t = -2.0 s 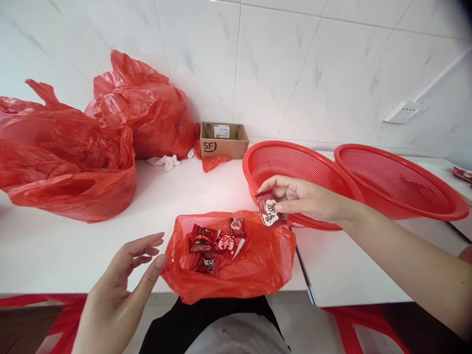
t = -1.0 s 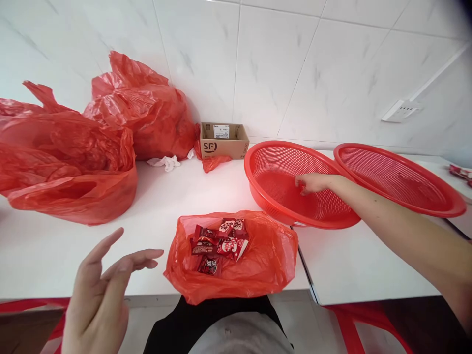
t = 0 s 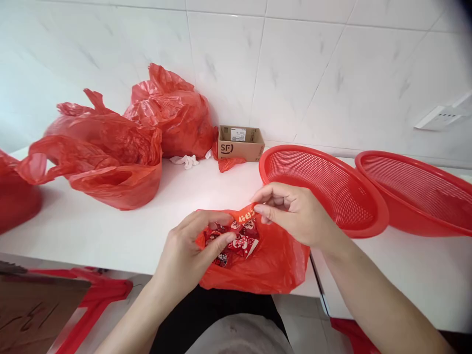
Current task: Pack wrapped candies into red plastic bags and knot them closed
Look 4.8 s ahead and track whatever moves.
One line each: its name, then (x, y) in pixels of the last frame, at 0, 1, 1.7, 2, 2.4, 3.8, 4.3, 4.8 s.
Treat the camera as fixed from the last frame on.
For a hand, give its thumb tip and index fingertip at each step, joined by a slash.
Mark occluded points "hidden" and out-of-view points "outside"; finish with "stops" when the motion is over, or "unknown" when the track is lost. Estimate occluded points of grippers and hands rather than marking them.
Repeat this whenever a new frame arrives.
small orange-red wrapped candy: (246, 215) (233, 258) (232, 230) (231, 237) (227, 237) hidden hidden hidden
red plastic bag with wrapped candies: (252, 254) (252, 254) (252, 254) (252, 254) (252, 254) (227, 292) (216, 248) (222, 247)
left hand: (228, 231)/(227, 225) (185, 232)/(183, 236) (178, 237)/(182, 233) (184, 241)/(187, 235) (186, 239)/(186, 246) unknown
right hand: (256, 209)/(253, 208) (253, 226)/(242, 238) (239, 232)/(225, 226) (241, 231)/(227, 217) (309, 250)/(311, 238) (311, 302)/(328, 310) (301, 168)/(309, 176) (338, 159)/(345, 159)

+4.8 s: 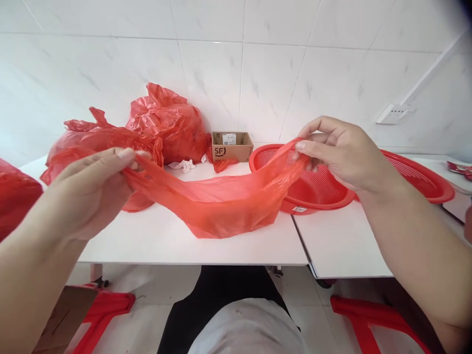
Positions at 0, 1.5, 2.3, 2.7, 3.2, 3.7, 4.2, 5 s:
red plastic bag with wrapped candies: (225, 206) (225, 206) (220, 194) (234, 211) (213, 212) (221, 209) (225, 218) (228, 218)
left hand: (135, 151)/(149, 157) (209, 160)/(220, 155) (180, 157)/(203, 172) (230, 176)/(223, 193) (214, 174)/(218, 177) (222, 198)/(223, 195) (229, 196)/(225, 196) (221, 199)/(217, 194)
right hand: (296, 144)/(300, 144) (220, 159)/(210, 155) (242, 138)/(245, 152) (207, 161)/(213, 172) (222, 164)/(227, 163) (228, 192)/(230, 189) (229, 197)/(228, 195) (227, 202)/(229, 204)

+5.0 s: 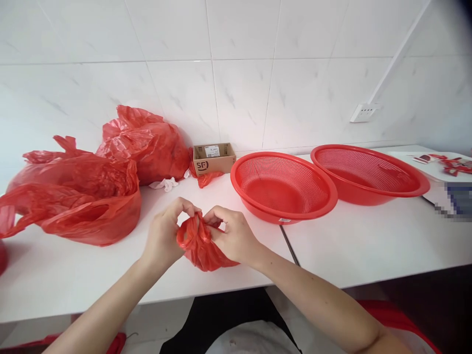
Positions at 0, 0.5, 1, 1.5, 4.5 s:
red plastic bag with wrapped candies: (205, 246) (196, 250) (207, 255) (213, 248) hidden
left hand: (197, 225)/(191, 220) (187, 220)/(192, 209) (196, 226)/(204, 222) (192, 232)/(194, 216) (1, 191)/(10, 184)
right hand: (202, 229)/(204, 231) (198, 221)/(198, 217) (226, 224)/(221, 226) (338, 172)/(338, 163) (184, 275)/(185, 281)

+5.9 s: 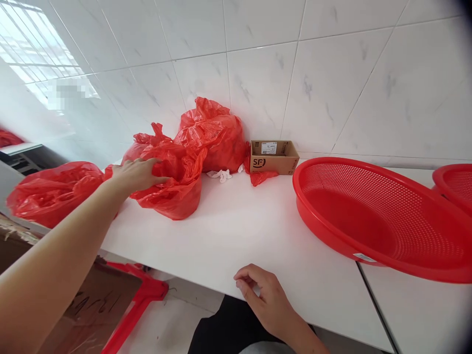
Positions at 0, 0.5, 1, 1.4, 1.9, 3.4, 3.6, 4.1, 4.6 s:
empty red plastic bag: (162, 169) (145, 173) (146, 162) (247, 255) (213, 227) (249, 243) (259, 236) (277, 254) (245, 277)
left hand: (176, 177)/(160, 161) (141, 171)/(135, 169) (103, 133)/(96, 123) (204, 207)/(199, 204) (173, 226)/(170, 227) (201, 223)/(207, 209) (204, 238)/(215, 218) (232, 247)/(235, 256) unknown
right hand: (240, 282)/(236, 289) (239, 281)/(236, 289) (242, 272)/(238, 266) (253, 253)/(251, 245) (279, 235)/(278, 232) (329, 310)/(315, 326) (341, 276)/(324, 261) (347, 290)/(327, 268) (313, 317)/(295, 314)

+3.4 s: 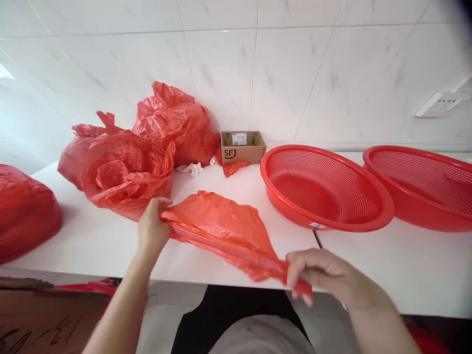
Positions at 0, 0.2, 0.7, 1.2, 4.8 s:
empty red plastic bag: (221, 231) (230, 223) (244, 234) (219, 263) (224, 207)
left hand: (171, 220)/(176, 205) (175, 235)/(185, 213) (201, 236)/(207, 245) unknown
right hand: (287, 272)/(277, 288) (296, 242)/(284, 233) (292, 249)/(274, 234) (279, 282)/(264, 284) outside

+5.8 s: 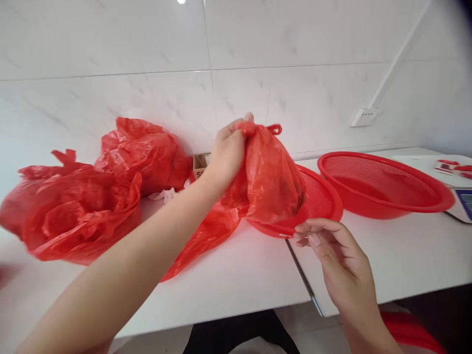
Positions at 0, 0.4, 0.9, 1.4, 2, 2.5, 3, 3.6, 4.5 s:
empty red plastic bag: (206, 236) (206, 236) (206, 236) (206, 236) (184, 229) (147, 222) (92, 211) stops
small filled red plastic bag: hidden (278, 204) (297, 215) (206, 272) (203, 279) (207, 276) (207, 275) (179, 257) (180, 254)
right hand: (312, 238)/(308, 229) (305, 185)/(298, 183) (312, 167)/(302, 171) (215, 259)/(209, 248) (217, 253)/(209, 248) (219, 252)/(212, 243) (217, 247)/(209, 237) (222, 209)/(212, 205) (205, 225)/(206, 211)

